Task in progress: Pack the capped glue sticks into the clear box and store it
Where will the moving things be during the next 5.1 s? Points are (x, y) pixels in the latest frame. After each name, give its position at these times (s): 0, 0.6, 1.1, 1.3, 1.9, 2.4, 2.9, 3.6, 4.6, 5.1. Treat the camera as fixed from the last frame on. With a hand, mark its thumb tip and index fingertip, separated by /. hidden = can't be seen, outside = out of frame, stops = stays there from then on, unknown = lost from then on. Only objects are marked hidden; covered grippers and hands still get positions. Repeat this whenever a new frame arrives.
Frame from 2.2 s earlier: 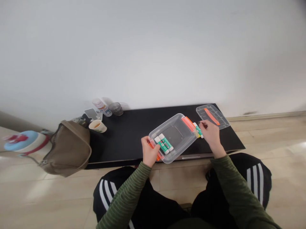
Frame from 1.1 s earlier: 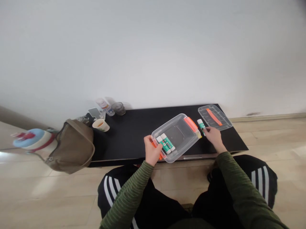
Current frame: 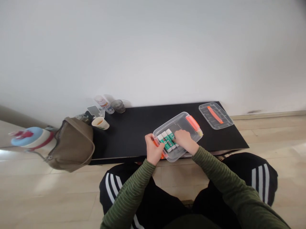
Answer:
clear plastic box with orange latches: (176, 136) (175, 136) (175, 136) (175, 136) (176, 136) (179, 137) (181, 139) (180, 132) (182, 129) (184, 128)
clear lid with orange handle: (216, 115) (216, 115) (216, 115) (216, 115) (216, 115) (216, 115) (216, 115) (214, 114) (212, 110) (214, 100)
yellow glue stick: (200, 132) (200, 132) (203, 128) (204, 125) (209, 118) (182, 135) (181, 137) (192, 126) stops
left hand: (160, 145)/(155, 138) (160, 143)/(154, 137) (159, 142)/(154, 136) (159, 142)/(154, 136) (160, 143)/(155, 136) (162, 143)/(157, 136) (163, 144)/(159, 136) (161, 132)/(158, 128) (162, 124)/(160, 127) (163, 123)/(164, 125)
right hand: (174, 140)/(176, 138) (208, 115)/(205, 115) (197, 130)/(196, 129) (197, 130)/(196, 130) (209, 120)/(210, 117) (182, 135)/(183, 135) (182, 138)/(183, 138) (214, 120)/(214, 119) (218, 119)/(218, 118) (229, 108)/(231, 110)

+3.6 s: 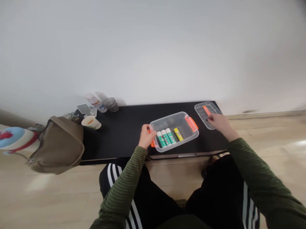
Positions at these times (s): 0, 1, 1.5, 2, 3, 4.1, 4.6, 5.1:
clear lid with orange handle: (209, 114) (207, 110) (209, 100) (181, 127) (179, 128) stops
left hand: (155, 133)/(152, 128) (156, 125)/(154, 127) (157, 123)/(158, 125) (157, 122)/(158, 124) (159, 125)/(159, 125) (160, 128)/(158, 127) stops
right hand: (209, 120)/(209, 119) (213, 119)/(213, 119) (224, 109)/(225, 111) (193, 112)/(193, 113) (191, 119)/(192, 119) (195, 126)/(193, 120) (194, 126)/(193, 120) (193, 124)/(193, 117)

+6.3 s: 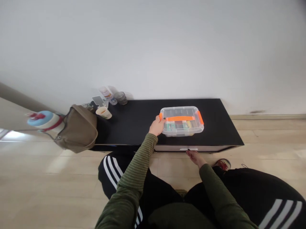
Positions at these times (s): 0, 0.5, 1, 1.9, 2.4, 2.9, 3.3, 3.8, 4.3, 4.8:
clear plastic box with orange latches: (181, 123) (181, 123) (180, 134) (178, 173) (173, 165) (176, 159) (176, 155) (174, 142) (174, 142) hidden
clear lid with orange handle: (181, 119) (181, 119) (180, 132) (177, 170) (172, 163) (176, 158) (175, 154) (174, 144) (174, 144) hidden
white cabinet drawer: (188, 149) (190, 158) (194, 172) (196, 181) (196, 181) (196, 181) (196, 181) (192, 173) (191, 157) (188, 147)
right hand: (187, 150)/(190, 151) (185, 163)/(185, 166) (189, 175)/(187, 170) (200, 159)/(192, 160) (184, 170)/(184, 168) (188, 164)/(188, 165) (191, 166)/(191, 163) (185, 181)/(186, 189) (185, 162)/(186, 169) (184, 154)/(181, 150)

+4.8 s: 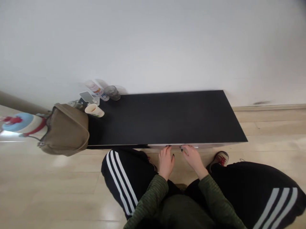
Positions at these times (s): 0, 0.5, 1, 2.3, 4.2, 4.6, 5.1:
clear plastic box with orange latches: hidden hidden hidden hidden (220, 164) (194, 124) (186, 113)
clear lid with orange handle: hidden hidden hidden hidden (214, 154) (192, 119) (184, 114)
white cabinet drawer: (188, 147) (190, 147) (190, 147) (189, 146) (168, 163) (188, 146) (188, 146)
left hand: (172, 156)/(172, 147) (178, 168)/(175, 168) (153, 166)/(157, 132) (174, 153)/(173, 139) (183, 170)/(186, 167) (160, 129)/(162, 128) (164, 110)/(165, 113)
right hand: (184, 151)/(181, 147) (185, 165)/(181, 159) (246, 160)/(249, 126) (186, 147)/(188, 149) (238, 151)/(240, 144) (212, 117)/(214, 115) (204, 113)/(202, 114)

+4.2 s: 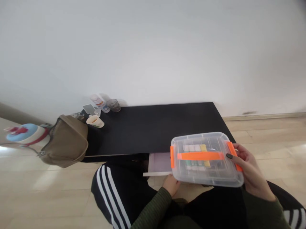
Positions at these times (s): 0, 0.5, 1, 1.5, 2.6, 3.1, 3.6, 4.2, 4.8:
clear plastic box with orange latches: (205, 160) (185, 130) (179, 124) (179, 126) hidden (164, 117) (160, 114) (156, 115) (156, 115)
clear lid with orange handle: (205, 157) (186, 127) (179, 124) (179, 126) (209, 110) (203, 116) stops
green and white glue stick: hidden (173, 130) (173, 130) (173, 130) (173, 130) (173, 130) (164, 120) (161, 122) (175, 134)
green and white glue stick: hidden (178, 129) (178, 129) (178, 129) (178, 129) (178, 129) (167, 117) (161, 118) (176, 131)
white cabinet drawer: (165, 174) (184, 155) stops
left hand: (181, 179)/(184, 176) (157, 137)/(159, 137) (160, 119)/(161, 122) unknown
right hand: (225, 153)/(227, 148) (202, 124)/(204, 123) (196, 121)/(195, 123) (197, 119)/(195, 116) (220, 113)/(225, 109) (209, 129)/(203, 126) (168, 120)/(168, 118) (166, 126)/(165, 118) (175, 134)/(176, 131)

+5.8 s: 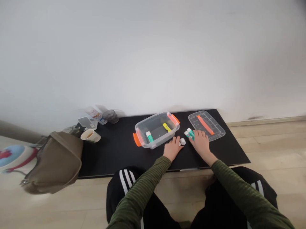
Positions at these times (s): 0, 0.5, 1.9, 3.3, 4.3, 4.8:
green and white glue stick: (150, 137) (150, 137) (153, 143) (201, 132) (202, 134) (202, 134)
yellow glue stick: (167, 128) (167, 128) hidden (203, 129) (206, 131) (206, 131)
pair of white glue caps: (183, 141) (188, 126) stops
left hand: (182, 147)/(179, 138) (175, 144)/(180, 139) (142, 134)/(144, 131) (186, 147)/(183, 143) (184, 159)/(188, 153) (155, 141)/(164, 163)
right hand: (192, 138)/(193, 132) (187, 145)/(184, 137) (150, 146)/(151, 141) (197, 136)/(200, 130) (196, 158)/(192, 157) (212, 146)/(207, 167)

